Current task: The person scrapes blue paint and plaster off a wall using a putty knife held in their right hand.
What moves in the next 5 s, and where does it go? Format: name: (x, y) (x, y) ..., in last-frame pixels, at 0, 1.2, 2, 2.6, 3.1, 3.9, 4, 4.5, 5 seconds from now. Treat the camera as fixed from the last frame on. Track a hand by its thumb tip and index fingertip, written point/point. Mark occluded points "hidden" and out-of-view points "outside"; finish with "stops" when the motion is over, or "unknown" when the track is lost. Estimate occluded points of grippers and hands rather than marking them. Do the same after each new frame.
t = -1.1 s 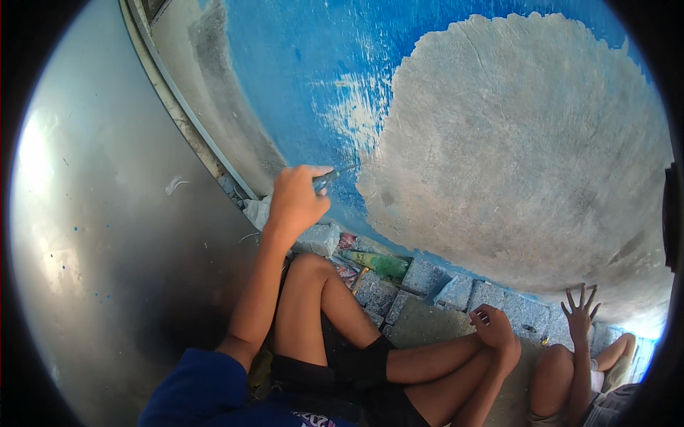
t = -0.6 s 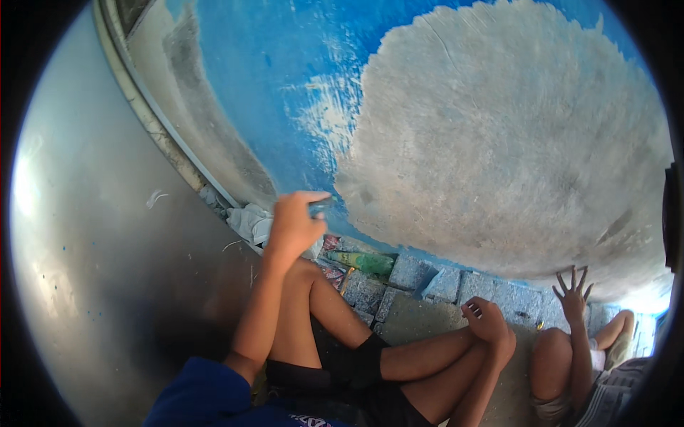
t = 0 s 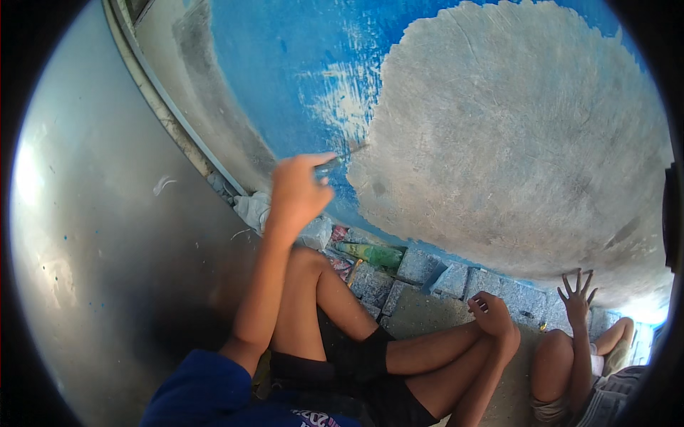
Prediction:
putty knife with dark blue-green handle: (337, 161) (328, 163) (314, 171) (338, 219) (345, 196) (305, 175) (302, 175) (298, 184) (311, 184)
left hand: (319, 180)/(329, 156) (308, 172)/(314, 147) (306, 181)/(311, 157) (342, 222)/(344, 214) (345, 195)/(345, 195) (296, 178)/(294, 171) (296, 178)/(295, 173) (298, 185)/(299, 188) (304, 185)/(306, 190)
right hand: (471, 302)/(472, 303) (471, 302)/(474, 302) (472, 303)/(475, 302) (477, 301)/(478, 301) (480, 303)/(481, 305) (487, 305)/(488, 307) stops

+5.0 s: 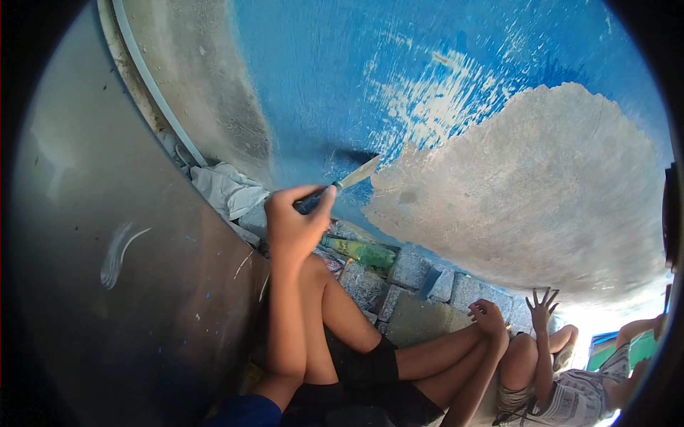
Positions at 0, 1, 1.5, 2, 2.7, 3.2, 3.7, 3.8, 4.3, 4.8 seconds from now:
putty knife with dark blue-green handle: (337, 187) (324, 186) (340, 186) (344, 190) (352, 192) (323, 185) (353, 185) (352, 192) (333, 190) (353, 191)
left hand: (329, 190)/(324, 193) (318, 190)/(314, 192) (335, 189)/(328, 186) (333, 189)/(332, 187) (343, 196)/(335, 191) (324, 196)/(316, 190) (349, 196)/(337, 189) (349, 198)/(336, 189) (340, 200)/(331, 193) (347, 200)/(337, 187)

